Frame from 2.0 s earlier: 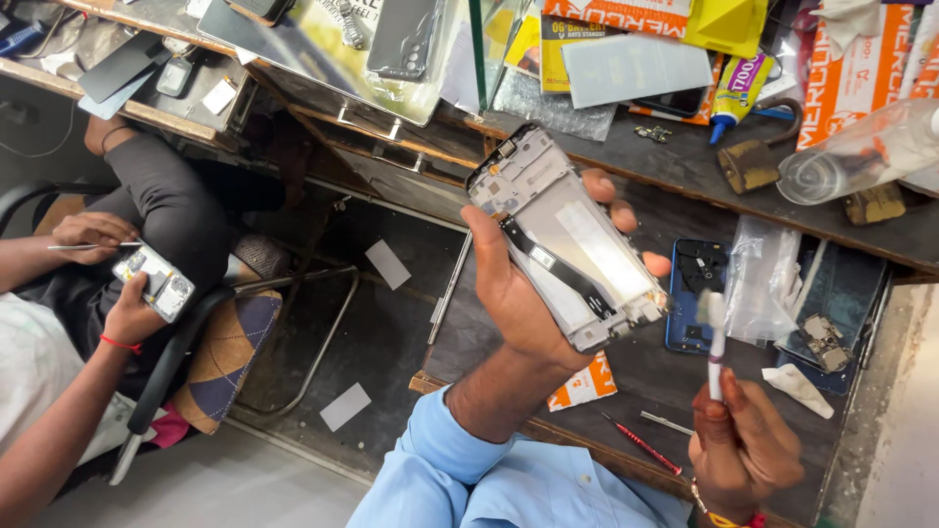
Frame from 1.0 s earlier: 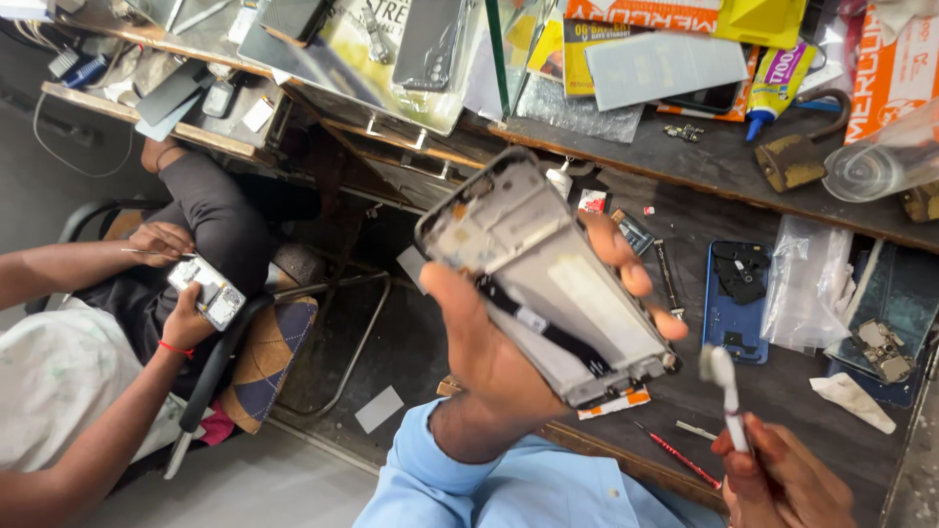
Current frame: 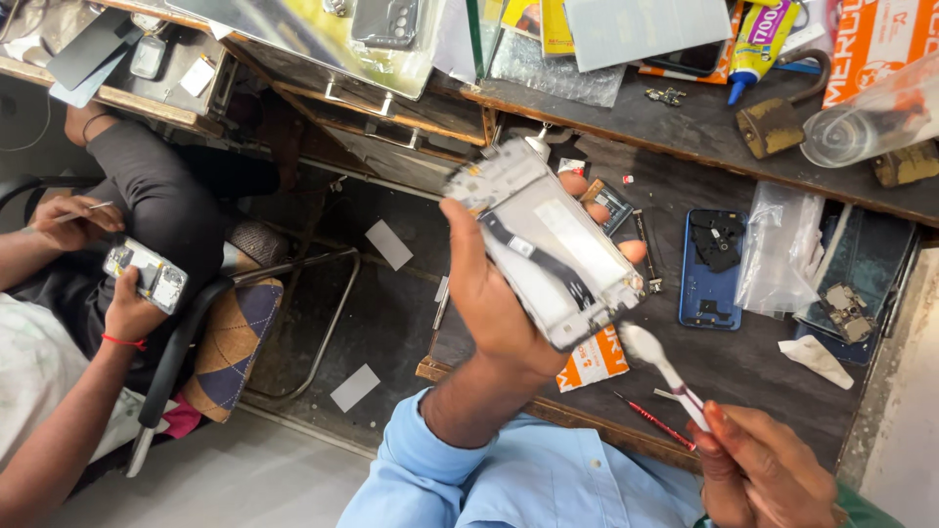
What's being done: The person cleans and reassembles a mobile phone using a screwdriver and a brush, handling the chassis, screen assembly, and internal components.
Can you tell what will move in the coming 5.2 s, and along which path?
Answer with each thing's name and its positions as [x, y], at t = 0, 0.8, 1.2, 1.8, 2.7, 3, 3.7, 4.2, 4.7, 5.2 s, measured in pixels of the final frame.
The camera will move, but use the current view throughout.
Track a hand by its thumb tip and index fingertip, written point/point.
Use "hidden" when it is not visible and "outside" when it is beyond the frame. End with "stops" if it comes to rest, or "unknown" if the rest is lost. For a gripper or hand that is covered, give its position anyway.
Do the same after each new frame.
phone chassis with black flex cable: [546, 243] [584, 245] [585, 240] [596, 242] [596, 243] [598, 240] [599, 237] [601, 239] [601, 244] [552, 244]
white toothbrush: [681, 390] [647, 376] [662, 394] [637, 384] [658, 374] [635, 379] [624, 380] [682, 380] [599, 400] [826, 417]
left hand: [443, 211]/[556, 179] [492, 204]/[585, 175] [492, 199]/[584, 169] [502, 200]/[600, 180] [505, 201]/[602, 181] [507, 202]/[602, 180] [509, 199]/[606, 178] [513, 201]/[612, 180] [507, 203]/[602, 175] [480, 320]/[616, 189]
right hand: [706, 428]/[724, 408] [647, 415]/[659, 397] [690, 438]/[703, 411] [662, 423]/[676, 413] [664, 412]/[676, 399] [656, 414]/[667, 401] [663, 420]/[673, 410] [690, 415]/[714, 406] [640, 442]/[658, 437] [856, 439]/[861, 429]

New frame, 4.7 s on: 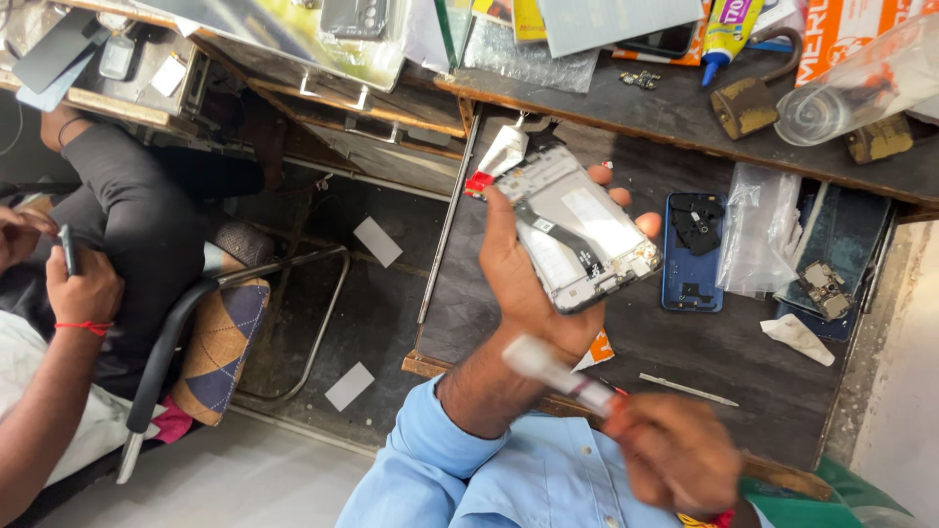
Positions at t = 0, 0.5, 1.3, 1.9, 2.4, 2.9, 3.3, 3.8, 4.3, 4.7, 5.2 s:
phone chassis with black flex cable: [577, 229] [517, 229] [529, 244] [593, 279] [566, 256] [545, 247] [536, 240] [553, 240] stops
white toothbrush: [580, 386] [799, 391] hidden hidden [620, 349] stops
thin metal pry tool: [688, 390] [688, 390] [688, 390] [688, 390] [688, 390] [688, 390] [726, 351] [684, 353] [653, 368] [657, 369] [684, 374]
left hand: [481, 190]/[574, 158] [442, 310]/[584, 170] [477, 327]/[593, 171] [553, 426]/[592, 222] [526, 385]/[584, 191] [481, 243]/[570, 208] [468, 233]/[551, 208] [483, 237]/[579, 207] [494, 246]/[583, 220] [513, 261]/[604, 223] [497, 259]/[593, 224]
right hand: [624, 425]/[640, 420] [833, 411]/[837, 401] [619, 363]/[621, 354] [596, 380]/[601, 347] [672, 344]/[675, 324] [695, 331]/[699, 313] [757, 385]/[759, 368] [703, 398]/[700, 382] [679, 412]/[686, 401] [682, 413]/[690, 402] [701, 419]/[700, 398]

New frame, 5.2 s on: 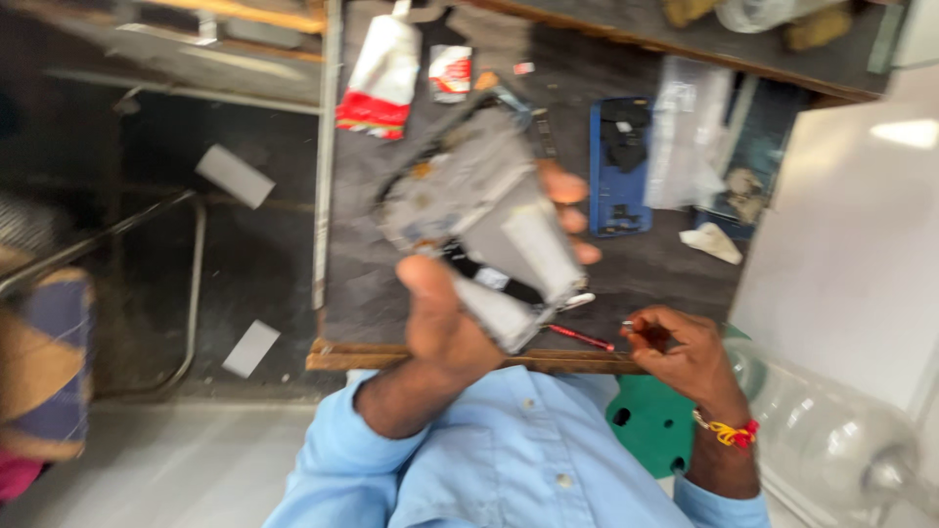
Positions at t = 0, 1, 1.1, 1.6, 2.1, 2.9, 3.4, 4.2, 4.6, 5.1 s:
phone chassis with black flex cable: [484, 223] [547, 274] [552, 278] [568, 278] [571, 279] [580, 278] [586, 279] [587, 277] [600, 282] [594, 280]
thin metal pry tool: [632, 326] [696, 475] [687, 471] [654, 437] [664, 422] [680, 431] [668, 416] [699, 391] [694, 401] [706, 393]
left hand: [400, 273]/[531, 179] [461, 304]/[604, 228] [467, 308]/[613, 232] [488, 310]/[626, 235] [492, 320]/[625, 230] [510, 323]/[625, 233] [515, 317]/[633, 225] [511, 322]/[631, 217] [525, 344]/[643, 243] [519, 336]/[648, 227]
right hand: [633, 339]/[632, 319] [716, 399]/[732, 355] [711, 401]/[721, 354] [702, 399]/[716, 348] [706, 395]/[713, 354] [699, 414]/[699, 375] [683, 409]/[681, 368] [704, 386]/[702, 355] [685, 392]/[679, 360] [697, 391]/[691, 360]

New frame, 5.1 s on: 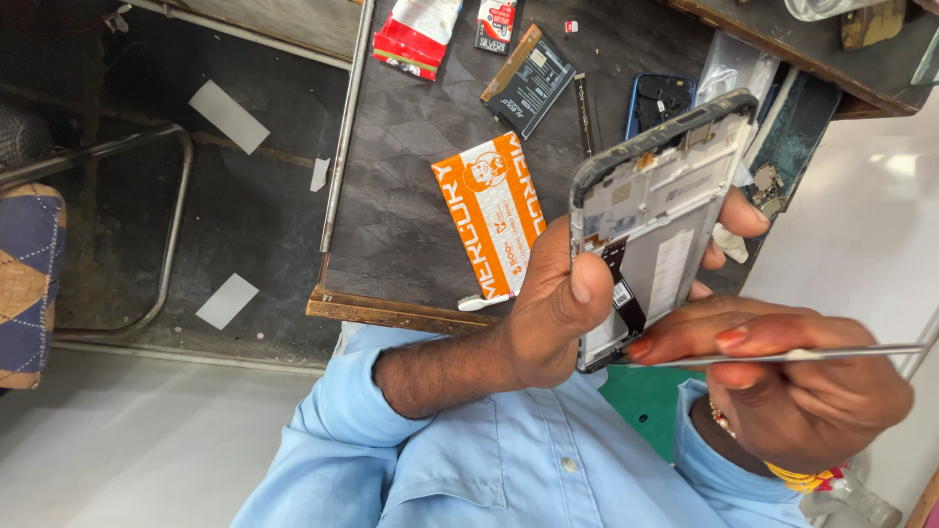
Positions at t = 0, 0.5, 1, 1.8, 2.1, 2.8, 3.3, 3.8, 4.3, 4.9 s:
phone chassis with black flex cable: [651, 235] [655, 238] [647, 234] [596, 220] [611, 233] [600, 206] [610, 234] [657, 269] [664, 262] [672, 258]
thin metal pry tool: [766, 356] [757, 361] [762, 352] hidden hidden [668, 300] [668, 300] hidden hidden hidden
red precision screwdriver: hidden hidden hidden [638, 328] [638, 328] [679, 325] [832, 420] [771, 375] [707, 368] [680, 349]
left hand: [579, 276]/[702, 191] [582, 280]/[702, 189] [573, 271]/[688, 187] [491, 271]/[671, 167] [516, 304]/[699, 228] [522, 249]/[663, 157] [522, 274]/[686, 170] [588, 273]/[735, 228] [546, 316]/[725, 229] [565, 314]/[708, 242]
right hand: [740, 361]/[734, 330] [728, 368]/[720, 331] [736, 359]/[736, 325] [665, 286]/[674, 277] [641, 280]/[644, 269] [609, 340]/[613, 326] [865, 438]/[830, 410] [873, 443]/[781, 372] [728, 423]/[734, 375] [714, 373]/[725, 358]

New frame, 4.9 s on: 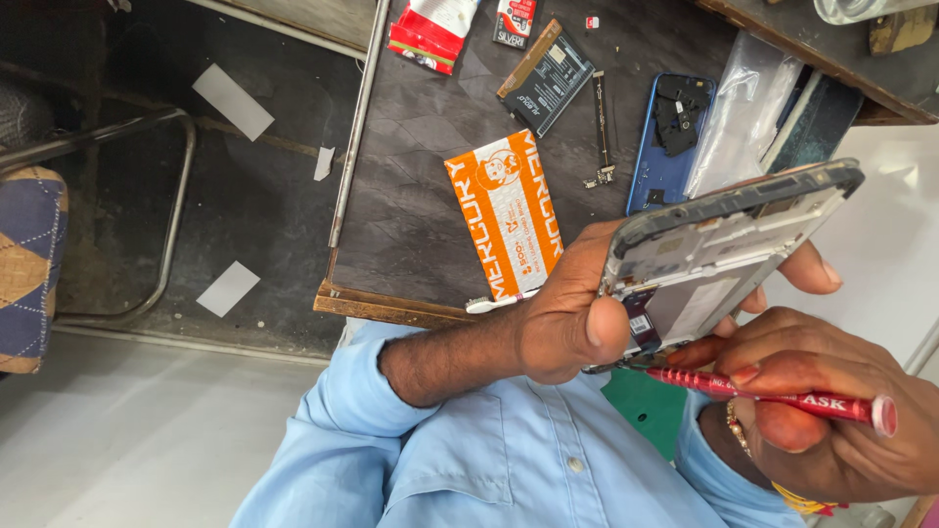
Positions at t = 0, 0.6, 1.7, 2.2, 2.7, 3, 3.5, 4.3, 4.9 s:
phone chassis with black flex cable: [707, 268] [702, 260] [701, 260] [696, 253] [695, 249] [685, 249] [718, 278] [603, 235] [551, 189]
white toothbrush: [496, 304] [496, 304] [496, 304] [496, 304] [496, 304] [496, 304] hidden hidden [567, 287]
red precision screwdriver: [763, 392] [755, 383] [752, 385] [757, 381] [763, 393] [786, 399] [817, 365] [682, 357] [612, 353]
left hand: [597, 325]/[741, 251] [586, 316]/[758, 238] [594, 317]/[736, 246] [586, 302]/[743, 230] [590, 286]/[756, 215] [584, 279]/[742, 198] [555, 379]/[771, 220] [507, 240]/[682, 183] [446, 130]/[569, 112]
right hand: [740, 385]/[750, 370] [725, 376]/[742, 371] [773, 408]/[747, 365] [721, 379]/[745, 360] [777, 420]/[750, 360] [734, 394]/[765, 366] [873, 379]/[784, 352] [623, 315]/[631, 302] [571, 303]/[575, 273]

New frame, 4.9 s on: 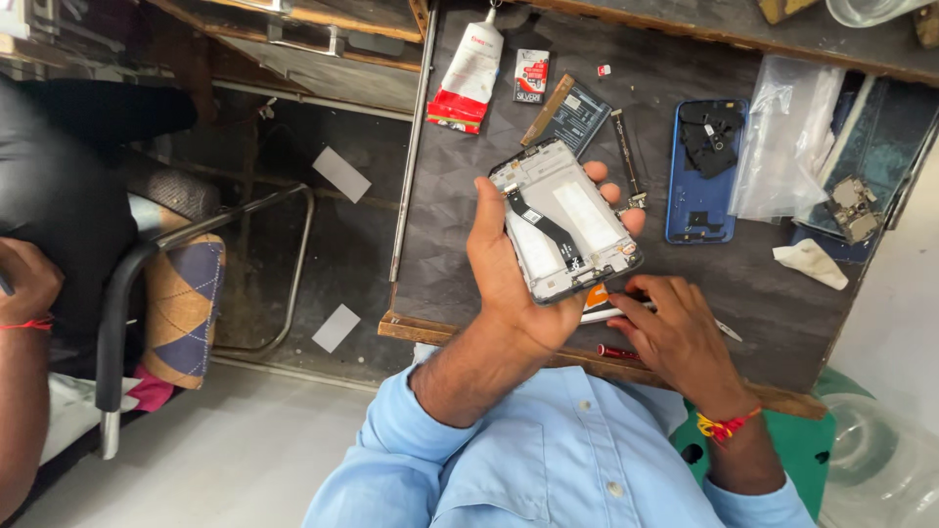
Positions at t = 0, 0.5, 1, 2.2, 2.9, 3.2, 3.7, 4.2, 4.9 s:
phone chassis with black flex cable: [565, 220] [560, 215] [554, 212] [562, 209] [578, 220] [647, 249] [688, 267] [688, 257] [616, 233]
white toothbrush: [610, 312] [685, 376] [614, 347] [581, 354] [787, 401] [743, 381] [748, 382] [745, 386] [677, 311]
left hand: [474, 181]/[573, 155] [468, 176]/[570, 146] [454, 175]/[579, 152] [462, 171]/[588, 151] [495, 259]/[633, 163] [541, 334]/[697, 196] [558, 383]/[714, 222] [562, 356]/[717, 211] [535, 300]/[666, 174]
right hand: [614, 328]/[614, 298] [702, 381]/[705, 354] [638, 366]/[641, 349] [621, 382]/[622, 358] [833, 408]/[839, 365] [830, 401]/[813, 367] [836, 428]/[835, 377] [847, 420]/[822, 385] [680, 318]/[675, 299]

